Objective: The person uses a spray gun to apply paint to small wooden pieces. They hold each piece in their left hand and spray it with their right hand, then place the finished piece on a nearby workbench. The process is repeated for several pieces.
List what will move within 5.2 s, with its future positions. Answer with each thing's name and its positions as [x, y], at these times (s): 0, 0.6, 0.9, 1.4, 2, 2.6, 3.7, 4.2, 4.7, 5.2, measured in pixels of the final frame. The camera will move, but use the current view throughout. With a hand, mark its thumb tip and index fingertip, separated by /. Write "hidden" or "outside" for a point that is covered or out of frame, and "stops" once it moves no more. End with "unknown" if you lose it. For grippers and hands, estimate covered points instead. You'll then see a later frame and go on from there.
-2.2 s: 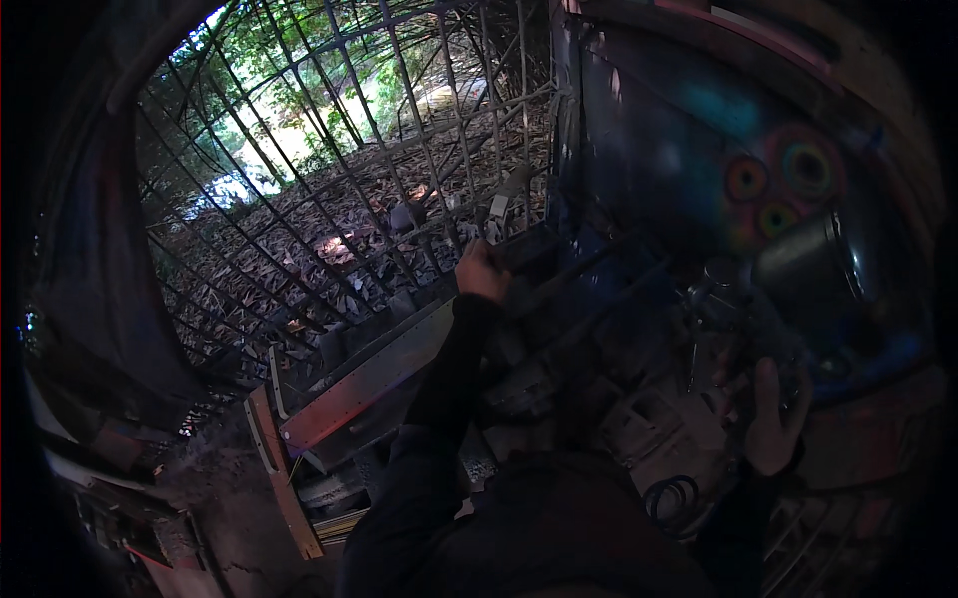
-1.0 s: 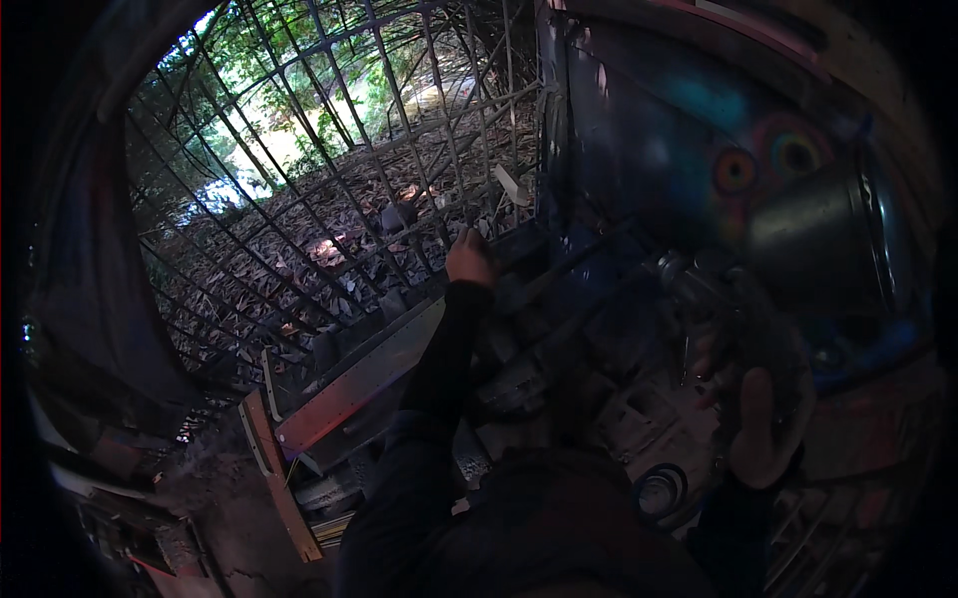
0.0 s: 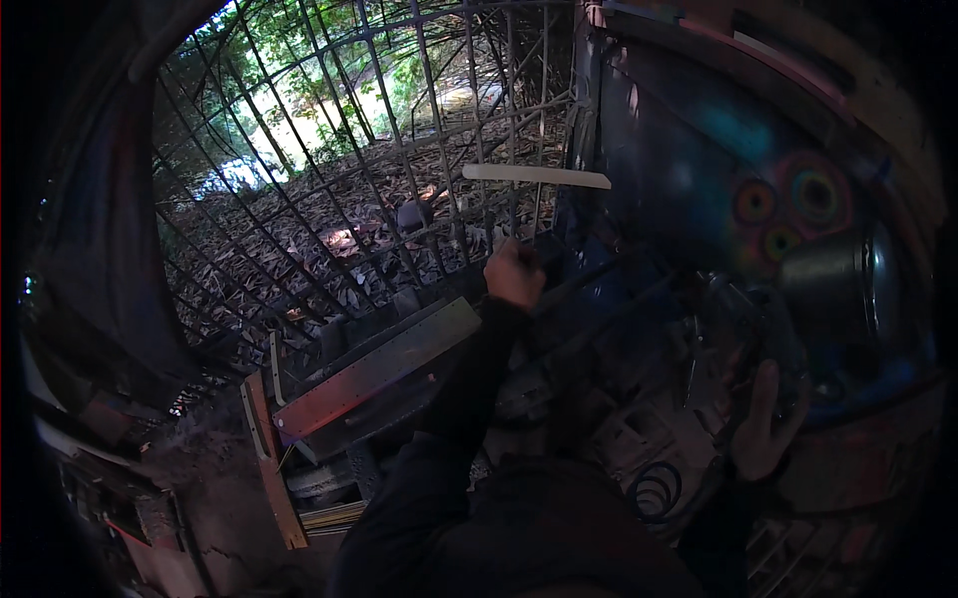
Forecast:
metal spray gun with paint cup: [775, 314] [699, 325] [711, 308] [644, 311] [614, 324] [608, 329] [601, 334] [589, 349] [553, 378] [550, 380]
cream wooden slat on a stick: [536, 175] [532, 184] [452, 239] [340, 325] [314, 387] [316, 380] [322, 374] stops
left hand: [530, 254]/[526, 255] [527, 262]/[521, 262] [472, 297]/[465, 296] [383, 364]/[378, 365] [347, 397]/[342, 402] [350, 395]/[345, 398] [355, 396]/[350, 390] [306, 454]/[304, 456] [298, 464]/[295, 458] [330, 459]/[327, 460]
right hand: [757, 374]/[777, 341] [700, 400]/[687, 338] [718, 354]/[691, 337] [654, 339]/[633, 345] [623, 346]/[606, 352] [615, 355]/[604, 356] [605, 363]/[596, 364] [593, 377]/[594, 371] [559, 419]/[572, 396] [550, 413]/[550, 408]

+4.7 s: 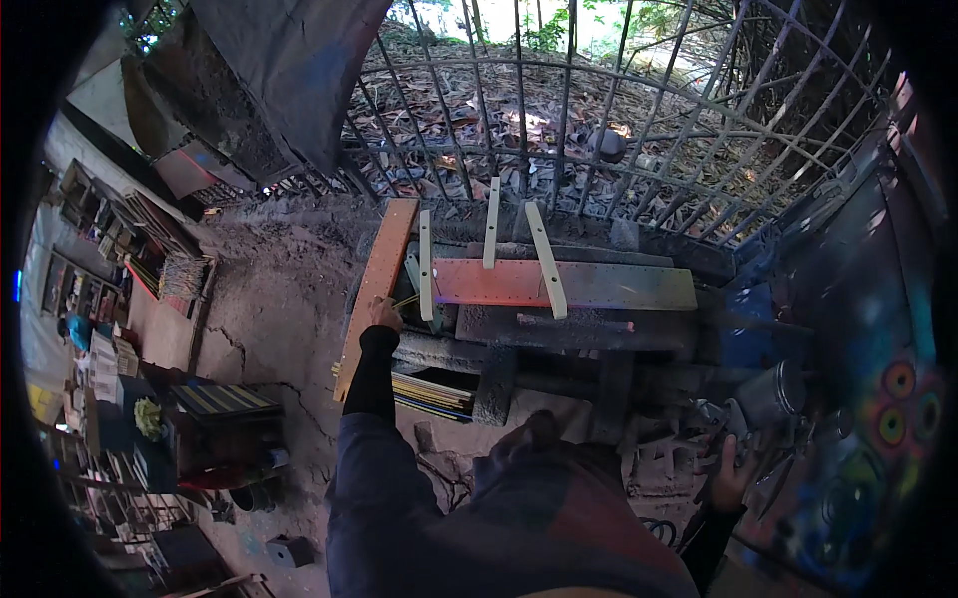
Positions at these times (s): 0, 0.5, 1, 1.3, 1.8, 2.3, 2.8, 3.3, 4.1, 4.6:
metal spray gun with paint cup: [745, 407] [740, 405] [723, 402] [727, 405] [726, 402] [732, 419] [635, 510] [585, 532] [555, 543] [552, 537]
grey-green wooden slat on a yellow stick: [415, 281] [415, 281] [415, 281] [415, 281] [415, 281] [415, 281] [415, 281] [426, 292] [428, 280] [422, 431]
grey-green wooden slat on a stick: hidden hidden hidden hidden hidden hidden [388, 398] [389, 338] [399, 305] [370, 501]
left hand: [394, 311]/[393, 304] [467, 340]/[462, 339] [541, 292]/[538, 286] [540, 291]/[541, 286] [543, 291]/[546, 280] [526, 335]/[523, 329] [498, 478]/[492, 475] [409, 314]/[404, 302] [404, 286]/[404, 285] [400, 444]/[400, 444]
right hand: [727, 442]/[747, 430] [724, 433]/[719, 426] [710, 431]/[706, 422] [709, 436]/[711, 423] [711, 433]/[713, 420] [711, 460]/[714, 440] [616, 550]/[623, 522] [546, 566]/[567, 539] [515, 575]/[540, 549] [516, 566]/[531, 545]

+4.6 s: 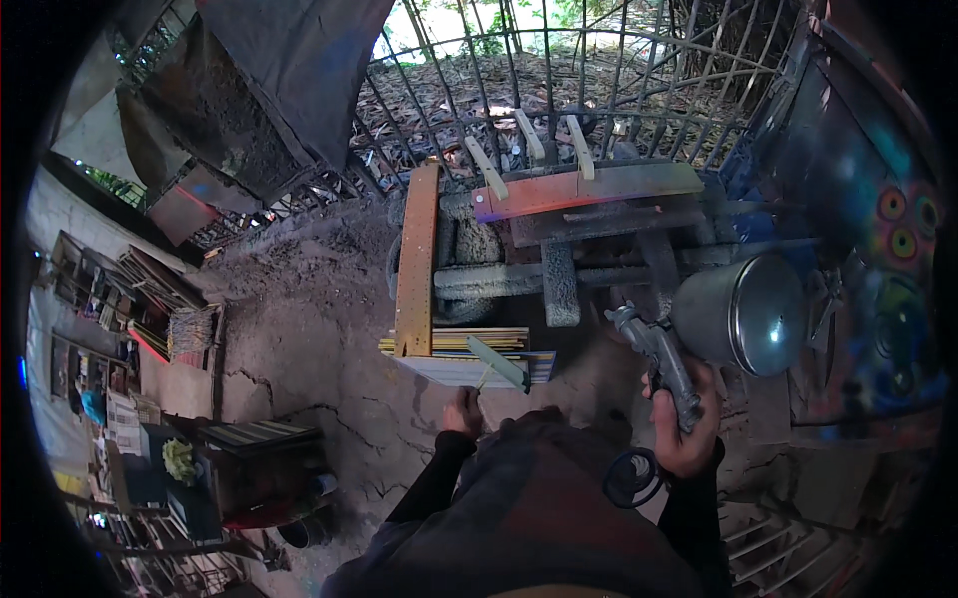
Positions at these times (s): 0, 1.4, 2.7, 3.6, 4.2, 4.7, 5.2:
metal spray gun with paint cup: [689, 336] [695, 374] [782, 279] [740, 226] [750, 199] [802, 231] [865, 248]
grey-green wooden slat on a yellow stick: [497, 362] [520, 393] [461, 289] [416, 278] [297, 211] [601, 46] [737, 130]
grey-green wooden slat on a stick: [500, 359] [522, 391] [468, 278] [412, 267] [421, 272] stops
left hand: [473, 391]/[472, 393] [497, 419]/[494, 419] [458, 330]/[455, 332] [406, 315]/[406, 319] [338, 265]/[335, 254] [652, 112]/[643, 96] [741, 182]/[741, 182]
right hand: [667, 395]/[673, 359] [669, 433]/[675, 384] [784, 312]/[778, 304] [742, 260]/[741, 248] [742, 231]/[738, 228] [792, 265]/[790, 252] [858, 272]/[854, 259]

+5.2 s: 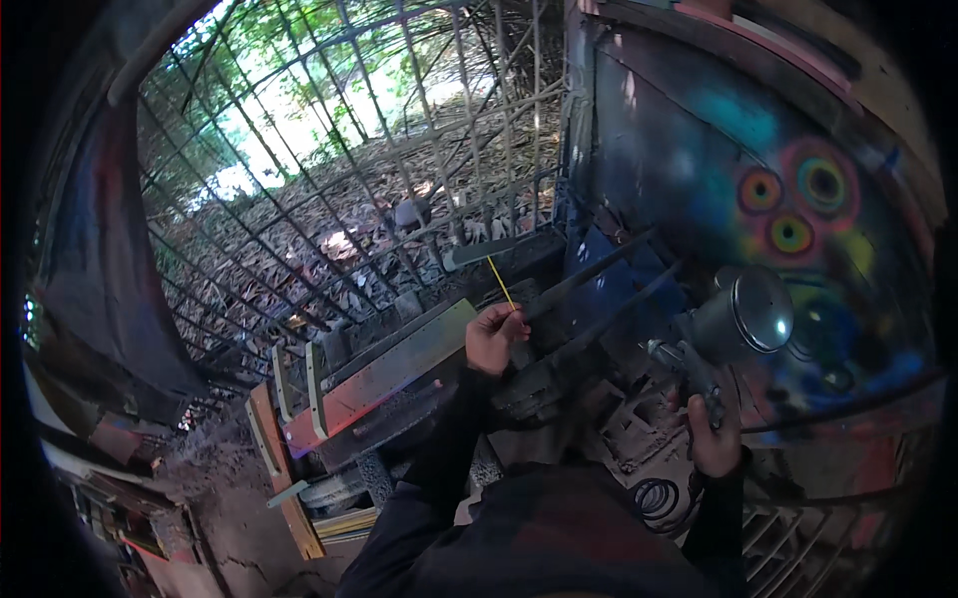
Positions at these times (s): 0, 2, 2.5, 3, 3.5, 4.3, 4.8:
metal spray gun with paint cup: [707, 344] [774, 350] [772, 344] [801, 305] [813, 268] [807, 303] [809, 315]
grey-green wooden slat on a yellow stick: [488, 250] [570, 193] [565, 190] [566, 240] [574, 255] [570, 240] [562, 230]
left hand: [515, 313]/[517, 309] [548, 248]/[551, 243] [544, 250]/[548, 244] [545, 260]/[544, 257] [540, 260]/[539, 259] [535, 256]/[539, 253] [527, 256]/[529, 254]
right hand: [692, 398]/[691, 363] [754, 416]/[760, 362] [758, 408]/[759, 362] [804, 350]/[782, 331] [807, 313]/[783, 317] [804, 349]/[787, 337] [805, 368]/[790, 349]

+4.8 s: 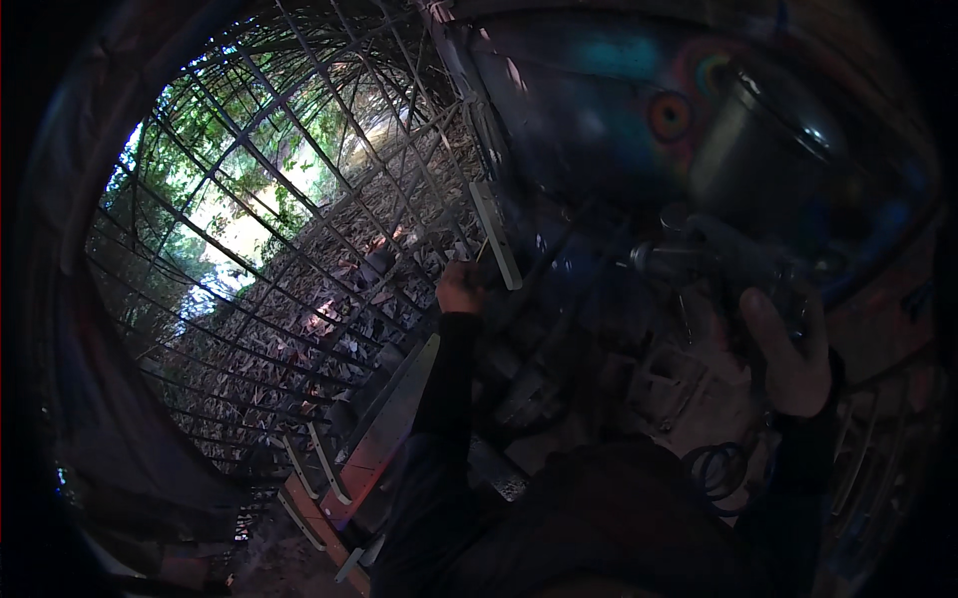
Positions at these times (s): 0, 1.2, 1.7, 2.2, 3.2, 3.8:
metal spray gun with paint cup: [737, 224] [726, 205] [730, 210] [740, 234] [752, 215] [765, 221]
grey-green wooden slat on a yellow stick: [495, 235] [492, 258] [494, 253] [493, 250] [452, 233] [452, 193]
left hand: [472, 272]/[473, 269] [469, 285]/[468, 276] [476, 280]/[467, 275] [475, 280]/[467, 276] [470, 277]/[468, 280] [444, 241]/[441, 239]
right hand: [752, 284]/[731, 269] [732, 249]/[716, 250] [734, 265]/[719, 251] [743, 304]/[729, 268] [767, 255]/[737, 262] [777, 280]/[760, 248]

